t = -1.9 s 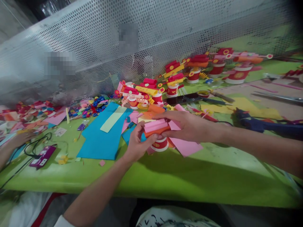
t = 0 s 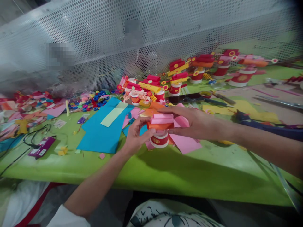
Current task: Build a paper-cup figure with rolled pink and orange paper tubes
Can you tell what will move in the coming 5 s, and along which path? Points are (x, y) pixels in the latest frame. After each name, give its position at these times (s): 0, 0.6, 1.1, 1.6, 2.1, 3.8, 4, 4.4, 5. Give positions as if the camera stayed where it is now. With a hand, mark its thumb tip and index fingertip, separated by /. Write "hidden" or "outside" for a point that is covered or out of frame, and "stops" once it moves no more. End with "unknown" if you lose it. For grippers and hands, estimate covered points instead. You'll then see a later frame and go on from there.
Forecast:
red paper cup figure with pink and orange tubes: (160, 130) (159, 131) (158, 132) (158, 131) (158, 132) (161, 130) (161, 130) (159, 127) (140, 114)
left hand: (156, 129)/(151, 121) (157, 128)/(153, 122) (157, 129)/(152, 124) (155, 129)/(152, 122) (149, 124)/(152, 123) (163, 143)/(158, 121) (164, 143)/(158, 121) (163, 138)/(157, 121) (147, 125)/(142, 112)
right hand: (166, 130)/(156, 111) (164, 128)/(163, 119) (162, 128)/(162, 121) (159, 132)/(158, 120) (165, 126)/(158, 118) (232, 213)/(216, 196) (198, 186)/(190, 179) (177, 159)/(174, 157) (183, 158)/(178, 157)

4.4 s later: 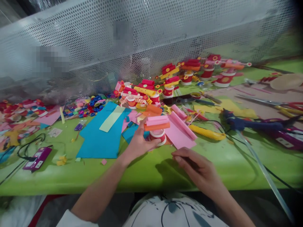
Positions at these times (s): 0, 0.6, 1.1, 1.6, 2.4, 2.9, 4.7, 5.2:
red paper cup figure with pink and orange tubes: (157, 129) (140, 119) (129, 113) (138, 121) stops
left hand: (161, 140)/(155, 124) (147, 129)/(141, 117) (136, 122)/(129, 109) (143, 129)/(138, 119) (122, 118)/(120, 115) (123, 120)/(120, 117) (132, 132)/(130, 115) (111, 121)/(102, 120)
right hand: (176, 158)/(173, 157) (181, 156)/(177, 156) (181, 158)/(177, 157) (176, 154)/(171, 153) (171, 151)/(171, 153) (169, 152)/(170, 154) (169, 152)/(169, 154) (207, 178)/(199, 176)

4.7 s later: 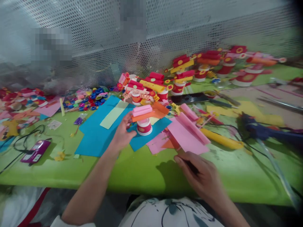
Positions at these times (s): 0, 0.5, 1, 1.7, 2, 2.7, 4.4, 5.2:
pink paper sheet with rolled edge: (188, 134) (188, 134) (188, 134) (192, 128) (201, 121) (219, 115) stops
curled orange paper piece: (159, 110) (159, 110) (159, 110) (159, 110) (159, 110) (159, 110) (182, 106) (183, 107)
left hand: (135, 131)/(134, 113) (112, 119)/(102, 117) (121, 147)/(139, 155) (161, 160)/(162, 158) (161, 160)/(162, 158) (158, 158)/(159, 158) (156, 155)/(160, 156) (152, 151)/(151, 146)
right hand: (177, 159)/(177, 162) (225, 199)/(215, 194) (215, 163)/(221, 163) (220, 142)/(222, 149) (231, 137)/(232, 145) (181, 129)/(179, 128) (195, 102)/(191, 107) (160, 117)/(155, 120)

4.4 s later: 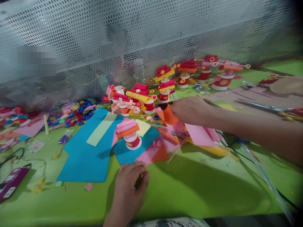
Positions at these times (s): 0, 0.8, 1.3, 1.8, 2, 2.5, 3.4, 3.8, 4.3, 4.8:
pink paper sheet with rolled edge: (203, 134) (203, 134) (197, 130) (194, 109) (193, 99) (152, 132) (155, 131) stops
short pink paper roll: (173, 124) (173, 124) (173, 124) (173, 124) (173, 124) (177, 120) (182, 114) (181, 110) (177, 116) hidden
left hand: (144, 172)/(148, 173) (140, 167)/(140, 161) (141, 170)/(140, 160) (141, 170)/(140, 163) (142, 170)/(141, 164) stops
right hand: (177, 111)/(175, 115) (147, 127)/(144, 131) (185, 131)/(193, 125) unknown

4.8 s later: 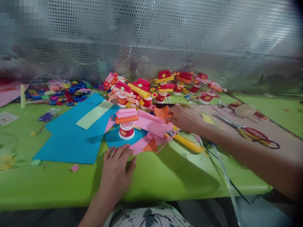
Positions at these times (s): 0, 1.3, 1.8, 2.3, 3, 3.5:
pink paper sheet with rolled edge: (152, 124) hidden (161, 158) (169, 155) (161, 163) (154, 159)
left hand: (133, 157)/(134, 152) (140, 164)/(141, 158) (141, 163)/(142, 156) (134, 163)/(127, 176) (175, 178)/(165, 166) (161, 167)/(160, 165)

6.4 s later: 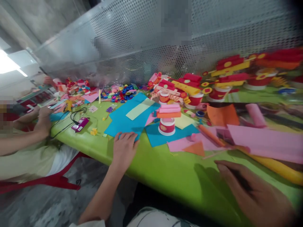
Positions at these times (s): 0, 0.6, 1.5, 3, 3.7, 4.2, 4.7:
large blue paper sheet: (130, 118) (133, 112) stops
large flat pink paper sheet: (151, 119) (151, 119) (151, 119) (138, 121) (139, 114) (136, 110) (132, 105)
left hand: (138, 140)/(138, 136) (120, 120)/(121, 123) (126, 133)/(131, 132) (126, 116)/(126, 120) (123, 108)/(121, 114) unknown

